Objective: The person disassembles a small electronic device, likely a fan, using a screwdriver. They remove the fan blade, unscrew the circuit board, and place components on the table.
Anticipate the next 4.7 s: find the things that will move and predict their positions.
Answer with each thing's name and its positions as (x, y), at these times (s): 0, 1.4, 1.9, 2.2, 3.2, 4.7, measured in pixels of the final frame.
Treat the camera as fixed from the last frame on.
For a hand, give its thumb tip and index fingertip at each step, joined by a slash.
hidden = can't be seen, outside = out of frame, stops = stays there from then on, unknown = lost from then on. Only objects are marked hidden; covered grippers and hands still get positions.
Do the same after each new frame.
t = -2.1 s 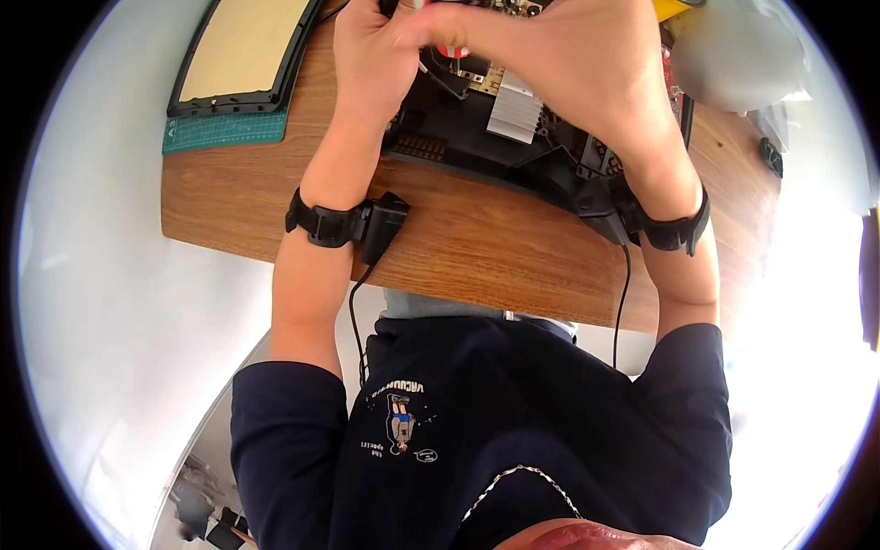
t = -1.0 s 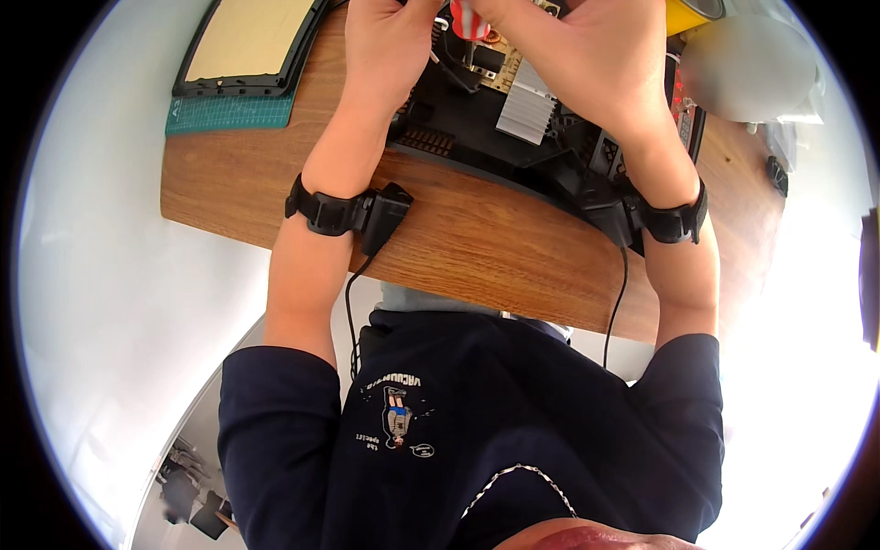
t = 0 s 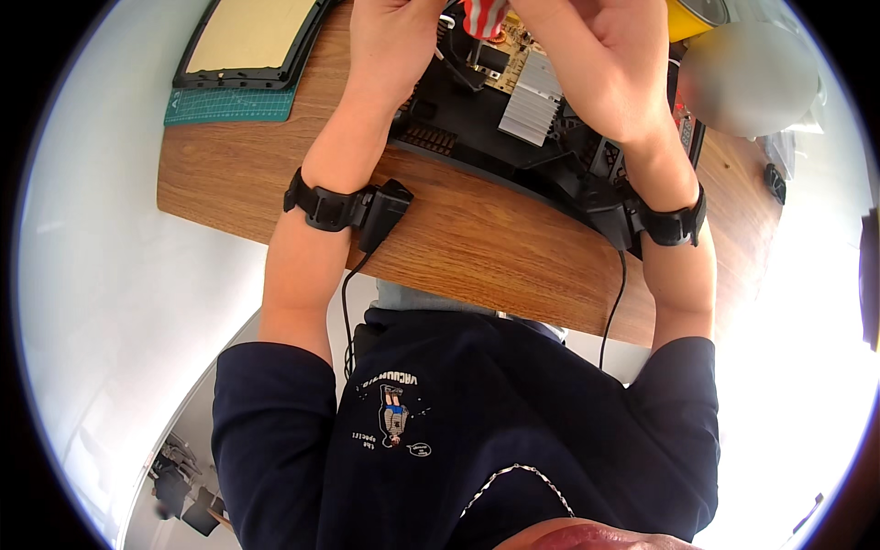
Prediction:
red and white handled screwdriver: (483, 19) (476, 25) (497, 19) (488, 20) (503, 14) (761, 72)
copper induction coil in black frame: hidden hidden hidden hidden (444, 5) outside

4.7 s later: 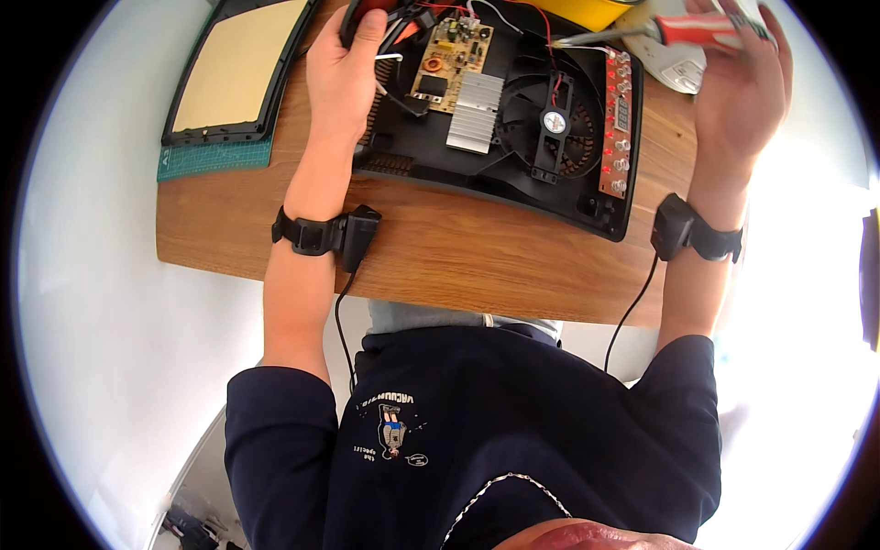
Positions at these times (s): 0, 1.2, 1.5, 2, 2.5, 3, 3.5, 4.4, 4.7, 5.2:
red and white handled screwdriver: (674, 29) (708, 184) (707, 186) (717, 211) stops
copper induction coil in black frame: (389, 16) outside outside outside outside outside outside outside outside outside
left hand: (377, 6)/(387, 3) (375, 17)/(380, 1) (376, 13)/(386, 4) (382, 14)/(390, 10) (390, 12)/(399, 13) (392, 15)/(396, 7) (400, 14)/(406, 16) (404, 12)/(407, 9) stops
right hand: (744, 28)/(753, 9) (719, 203)/(730, 197) (711, 208)/(722, 196) (682, 145)/(687, 138) (679, 139)/(682, 139) (679, 139)/(686, 131) (670, 100)/(680, 74) (506, 26)/(489, 24) stops

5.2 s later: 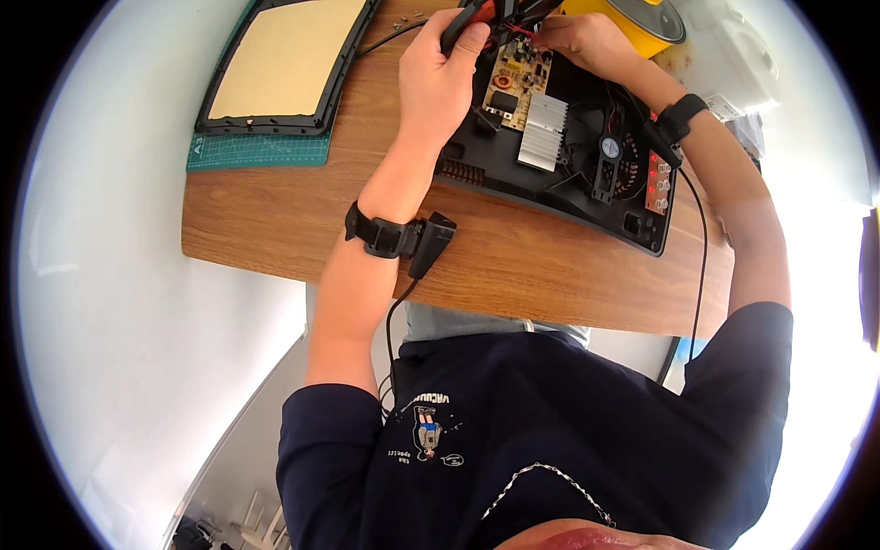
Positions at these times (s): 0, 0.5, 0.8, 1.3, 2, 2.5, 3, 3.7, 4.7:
copper induction coil in black frame: (498, 14) (486, 22) (482, 26) (480, 27) (459, 40) (477, 30) (484, 20) (481, 17) (291, 25)
left hand: (485, 24)/(477, 21) (486, 19)/(480, 20) (485, 19)/(477, 18) (488, 20)/(483, 17) (487, 21)/(484, 16) (486, 23)/(480, 18) (481, 34)/(462, 19) (491, 38)/(465, 25) (246, 37)/(246, 43)
right hand: (552, 45)/(539, 41) (559, 51)/(546, 48) (556, 49)/(544, 47) (560, 53)/(544, 46) (561, 51)/(544, 44) (572, 41)/(568, 30) (592, 52)/(594, 43) (590, 66)/(592, 54) (722, 140)/(714, 125)

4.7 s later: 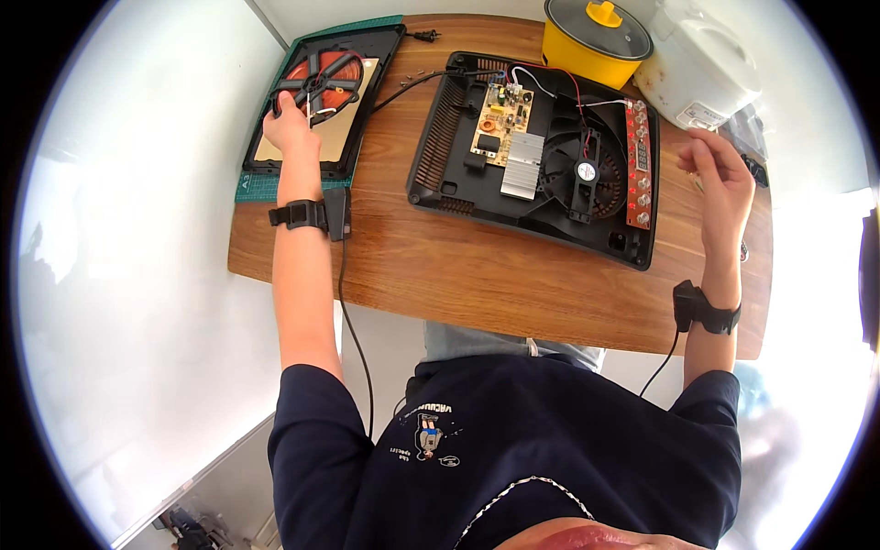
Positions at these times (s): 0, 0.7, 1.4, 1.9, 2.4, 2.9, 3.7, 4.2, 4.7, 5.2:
red and white handled screwdriver: (743, 250) (743, 250) (721, 221) (720, 221) (723, 222) (722, 223) (683, 185) (678, 171) (687, 155) (687, 155)
copper induction coil in black frame: (320, 82) (301, 104) (322, 102) stops
left hand: (282, 93)/(283, 98) (274, 126)/(258, 120) (477, 101)/(484, 78) (618, 229)/(644, 187) (625, 229)/(648, 198) (619, 220)/(641, 178) (503, 86)/(509, 85) (513, 83)/(516, 82) (507, 87)/(514, 86) (508, 79)/(514, 82)
right hand: (694, 143)/(686, 130) (715, 242)/(714, 234) (723, 238)/(736, 222) (716, 231)/(727, 221) (718, 233)/(727, 224) (717, 237)/(727, 228) (678, 209)/(688, 195) (669, 193)/(679, 176) (678, 158)/(682, 143) (605, 166)/(596, 140)

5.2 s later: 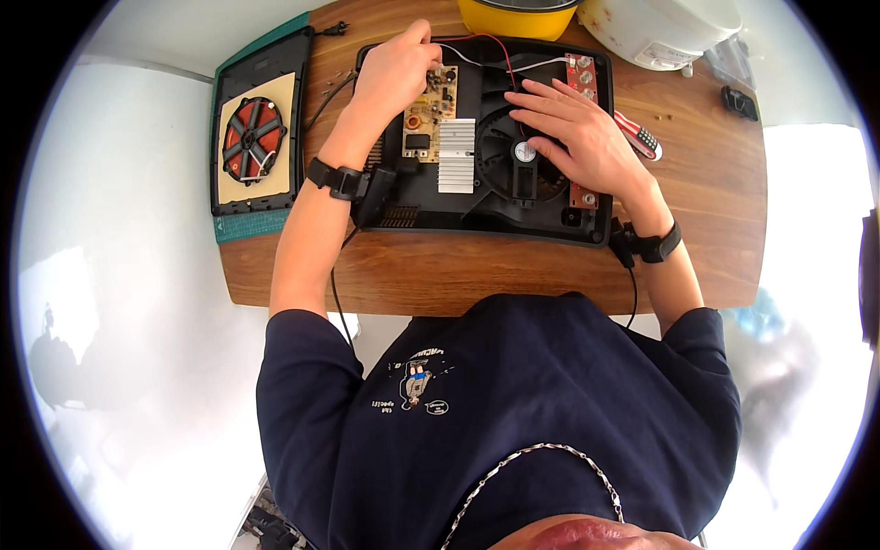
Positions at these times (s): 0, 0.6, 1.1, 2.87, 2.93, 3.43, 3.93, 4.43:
red control board with white cable: (583, 91) (583, 91) (583, 91) (583, 91) (583, 91) (583, 91) (583, 91) (585, 129)
left hand: (422, 59)/(428, 60) (423, 62)/(432, 60) (433, 60)/(434, 60) (427, 60)/(429, 60) (426, 60)/(429, 61) (426, 16)/(416, 18) (465, 77)/(462, 74) (473, 68)/(469, 63)
right hand: (534, 141)/(521, 115) (536, 142)/(519, 115) (489, 126)/(459, 103) (501, 119)/(468, 99) (500, 119)/(467, 99) (502, 117)/(461, 92) (518, 108)/(504, 94) (594, 122)/(602, 96)

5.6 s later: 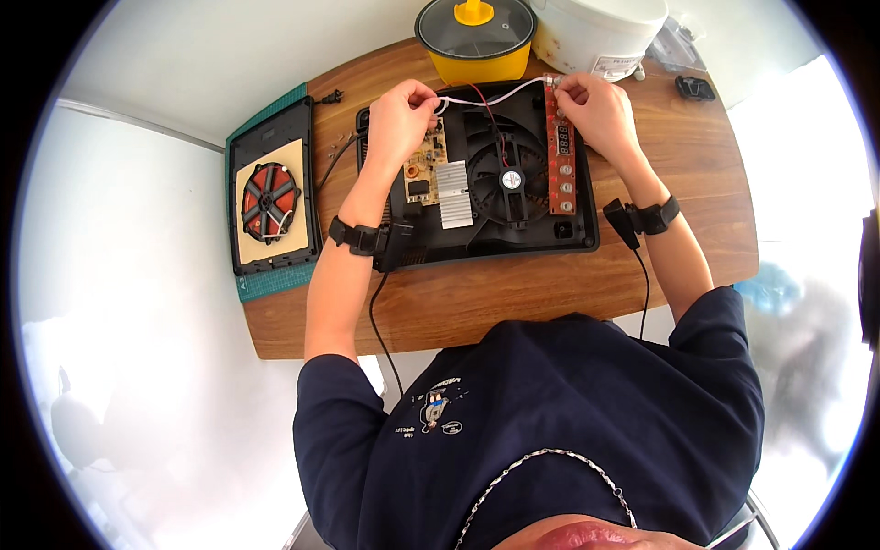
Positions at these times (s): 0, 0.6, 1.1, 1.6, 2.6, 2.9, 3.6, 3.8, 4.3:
red control board with white cable: (561, 144) (587, 140) (614, 91) (407, 77) (298, 154) stops
left hand: (435, 103)/(434, 103) (463, 102)/(466, 77) (485, 130)/(463, 92) (393, 109)/(392, 106) (378, 133)/(375, 129) (412, 119)/(404, 116) (416, 111)/(411, 111) (409, 118)/(408, 117) (407, 120)/(411, 119)
right hand: (561, 94)/(564, 91) (605, 94)/(605, 95) (646, 59)/(646, 55) (551, 70)/(542, 48) (537, 134)/(531, 123) (535, 148)/(528, 138) (530, 163)/(522, 152) (530, 165)/(522, 154) (521, 184)/(511, 169)

